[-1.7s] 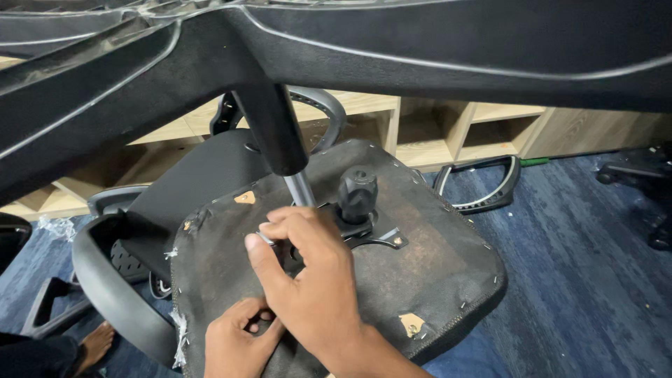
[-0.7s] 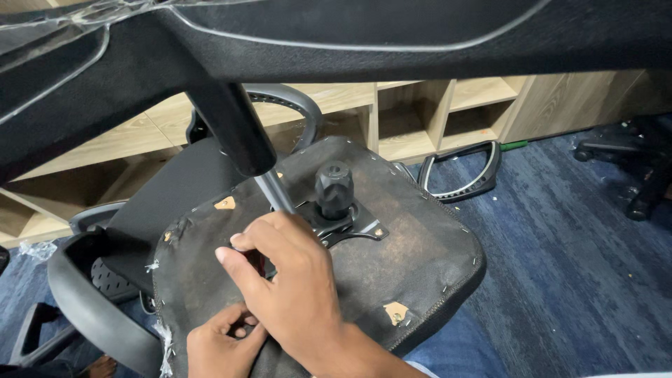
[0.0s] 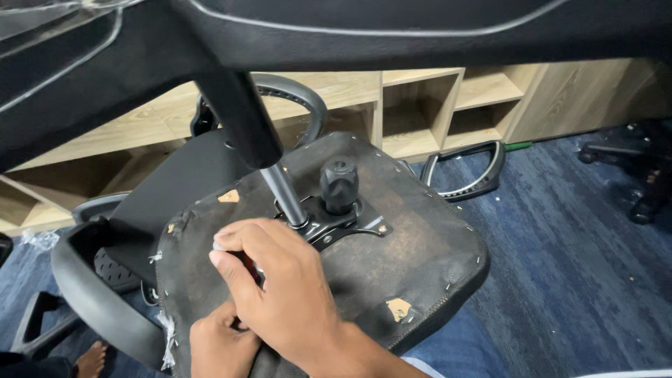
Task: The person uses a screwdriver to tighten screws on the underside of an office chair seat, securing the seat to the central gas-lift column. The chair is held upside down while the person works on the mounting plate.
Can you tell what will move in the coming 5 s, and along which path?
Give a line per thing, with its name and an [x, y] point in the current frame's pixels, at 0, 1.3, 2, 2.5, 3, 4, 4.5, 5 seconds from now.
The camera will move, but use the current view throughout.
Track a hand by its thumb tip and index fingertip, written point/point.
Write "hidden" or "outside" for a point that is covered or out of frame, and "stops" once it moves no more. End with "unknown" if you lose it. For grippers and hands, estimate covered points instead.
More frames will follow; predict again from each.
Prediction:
red and black screwdriver: [246, 267] [247, 258] [248, 251] [246, 249] [237, 242] [251, 242] stops
right hand: [217, 258]/[227, 248] [218, 261]/[238, 235] [225, 247]/[239, 233] [217, 248]/[243, 237] [224, 241]/[224, 222] [238, 238]/[237, 220] [240, 237]/[239, 224] [235, 241]/[236, 225]

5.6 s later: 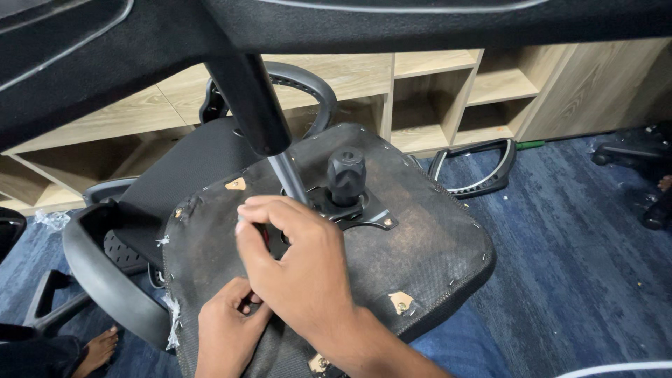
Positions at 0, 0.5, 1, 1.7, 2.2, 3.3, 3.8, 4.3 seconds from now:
right hand: [242, 225]/[244, 212] [242, 221]/[243, 205] [240, 223]/[243, 209] [229, 232]/[246, 222] [233, 232]/[248, 226] [236, 224]/[251, 218] [241, 226]/[252, 214] [242, 221]/[256, 216]

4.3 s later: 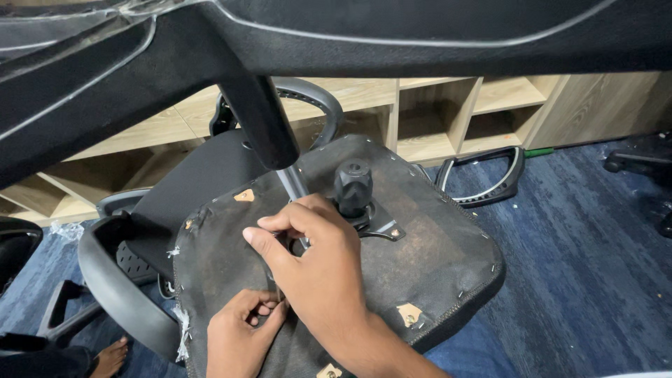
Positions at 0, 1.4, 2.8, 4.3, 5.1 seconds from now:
red and black screwdriver: [277, 246] [267, 255] [265, 247] [262, 293] [250, 321]
left hand: [282, 307]/[278, 299] [279, 309]/[269, 304] [280, 311]/[272, 299] [287, 305]/[284, 294] [273, 297]/[275, 291]
right hand: [253, 237]/[266, 231] [248, 249]/[261, 233] [246, 245]/[249, 227] [238, 287]/[251, 276] [220, 324]/[230, 309]

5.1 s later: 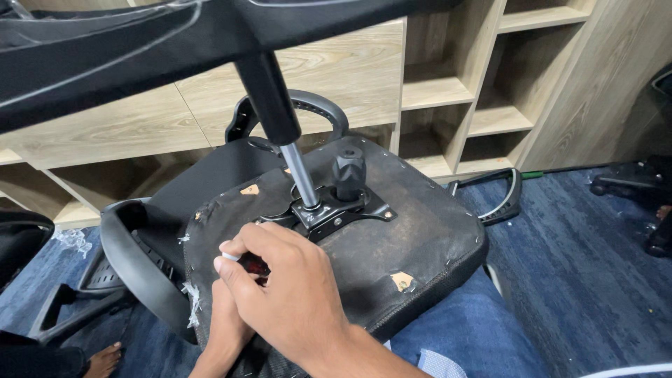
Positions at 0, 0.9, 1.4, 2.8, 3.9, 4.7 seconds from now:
red and black screwdriver: [251, 269] [259, 227] [268, 213] [269, 207] [212, 199] [197, 210]
black office chair with worn seat underside and gas-lift column: [317, 214] [317, 214] [314, 220] [317, 213] [309, 220] [297, 219]
left hand: [268, 281]/[270, 277] [280, 294]/[266, 282] [153, 302]/[157, 297] [248, 228]/[248, 224] [274, 224]/[275, 215] [275, 224]/[278, 215]
right hand: [225, 266]/[235, 257] [235, 226]/[244, 206] [243, 213]/[251, 197] [242, 200]/[253, 189] [184, 199]/[195, 185] [168, 213]/[180, 196]

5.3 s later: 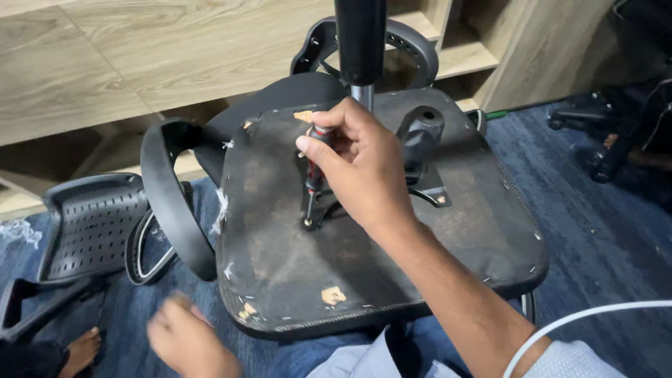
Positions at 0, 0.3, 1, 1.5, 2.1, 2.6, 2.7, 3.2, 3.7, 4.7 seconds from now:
red and black screwdriver: [314, 170] [315, 168] [323, 167] [361, 154] [353, 139] [300, 156] [298, 156] [288, 158] [290, 162] [299, 155]
left hand: [176, 299]/[190, 305] [213, 296]/[249, 268] [222, 273]/[253, 246] [255, 268]/[248, 268] [311, 222]/[306, 215] [308, 235]/[301, 212] [313, 230]/[305, 216] [312, 231]/[297, 210] [311, 226]/[304, 216] [306, 227]/[303, 217]
right hand: [301, 142]/[310, 127] [308, 145]/[319, 133] [315, 139]/[324, 121] [349, 113]/[354, 94] [333, 89]/[350, 68] [272, 129]/[282, 109] [273, 131]/[285, 112] [258, 132]/[271, 108] [259, 135]/[269, 112] [264, 134]/[277, 108]

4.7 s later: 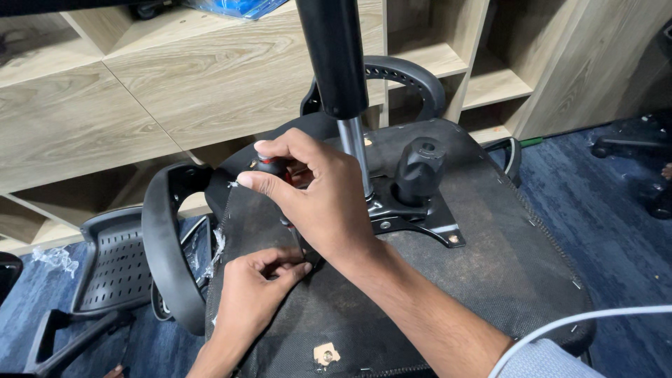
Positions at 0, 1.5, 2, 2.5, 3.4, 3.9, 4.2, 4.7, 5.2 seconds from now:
red and black screwdriver: [284, 200] [275, 192] [276, 192] [271, 190] [278, 195] [280, 193] [283, 195] [286, 191] [292, 191]
right hand: [245, 180]/[260, 152] [241, 188]/[256, 165] [247, 182]/[243, 164] [247, 187]/[249, 176] [242, 190]/[255, 177] [248, 186]/[262, 171] [251, 192]/[269, 180] [257, 179]/[257, 162] [265, 179]/[268, 163]

